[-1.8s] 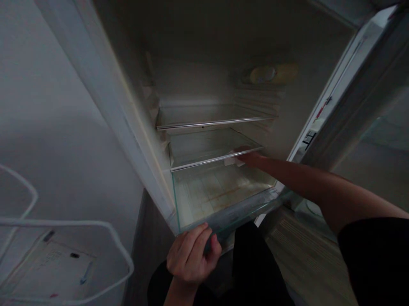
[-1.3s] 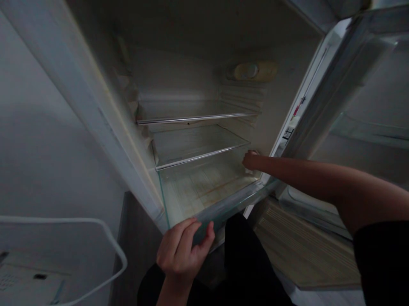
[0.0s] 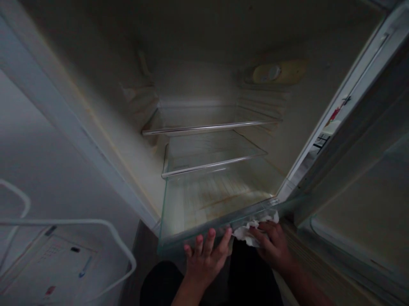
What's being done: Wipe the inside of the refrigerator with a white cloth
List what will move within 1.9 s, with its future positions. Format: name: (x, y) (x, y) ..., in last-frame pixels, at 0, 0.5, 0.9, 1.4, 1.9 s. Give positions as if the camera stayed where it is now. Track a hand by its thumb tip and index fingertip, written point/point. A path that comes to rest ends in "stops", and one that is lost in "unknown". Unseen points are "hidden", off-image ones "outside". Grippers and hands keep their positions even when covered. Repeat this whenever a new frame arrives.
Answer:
white cloth: (254, 231) (239, 213) (261, 201) (251, 186) (242, 190)
green-tinted glass shelf: (220, 202) (221, 177) (221, 176) (215, 165) (213, 168)
left hand: (225, 239)/(229, 231) (224, 223)/(223, 204) (222, 220)/(224, 204) (221, 202)/(216, 182) (228, 204)/(221, 188)
right hand: (259, 237)/(248, 229) (239, 219)/(236, 207) (256, 207)/(265, 199) (251, 187)/(251, 177) (252, 185)/(241, 183)

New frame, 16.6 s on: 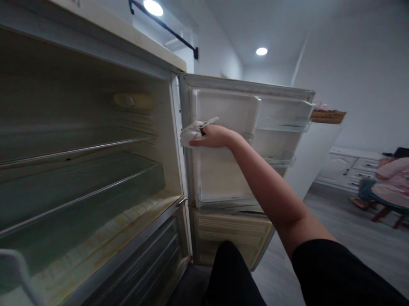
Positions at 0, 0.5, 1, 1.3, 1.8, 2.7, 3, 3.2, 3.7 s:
white cloth: (194, 133) (195, 133) (199, 133) (216, 137) (213, 115) (218, 123) (219, 126) (220, 128) (206, 149)
right hand: (189, 144)/(200, 139) (190, 145)/(200, 138) (200, 144)/(201, 138) (220, 146)/(222, 143) (213, 126)/(216, 130) unknown

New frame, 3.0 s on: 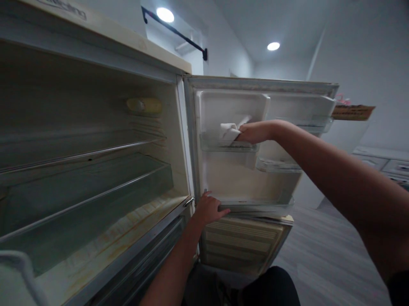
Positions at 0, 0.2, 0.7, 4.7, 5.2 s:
white cloth: (224, 127) (225, 129) (210, 151) hidden hidden
refrigerator door with clear bins: (252, 146) (254, 147) (255, 148) (253, 153) (255, 154)

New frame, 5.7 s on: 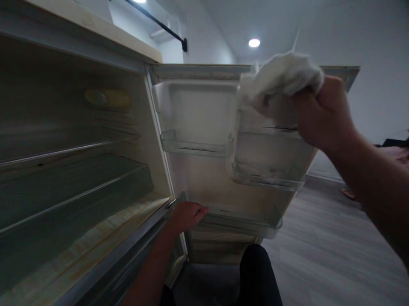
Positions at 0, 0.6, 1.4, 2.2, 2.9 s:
white cloth: (281, 82) (250, 149) (247, 150) (258, 155) (252, 161)
left hand: (208, 207)/(202, 214) (208, 208)/(202, 214) (209, 207)/(204, 213) (213, 219)/(203, 211) (213, 218)/(204, 211)
right hand: (284, 90)/(277, 110) (262, 151)/(258, 153) (246, 155)/(244, 153) (252, 163)/(260, 162) (256, 170)/(261, 179)

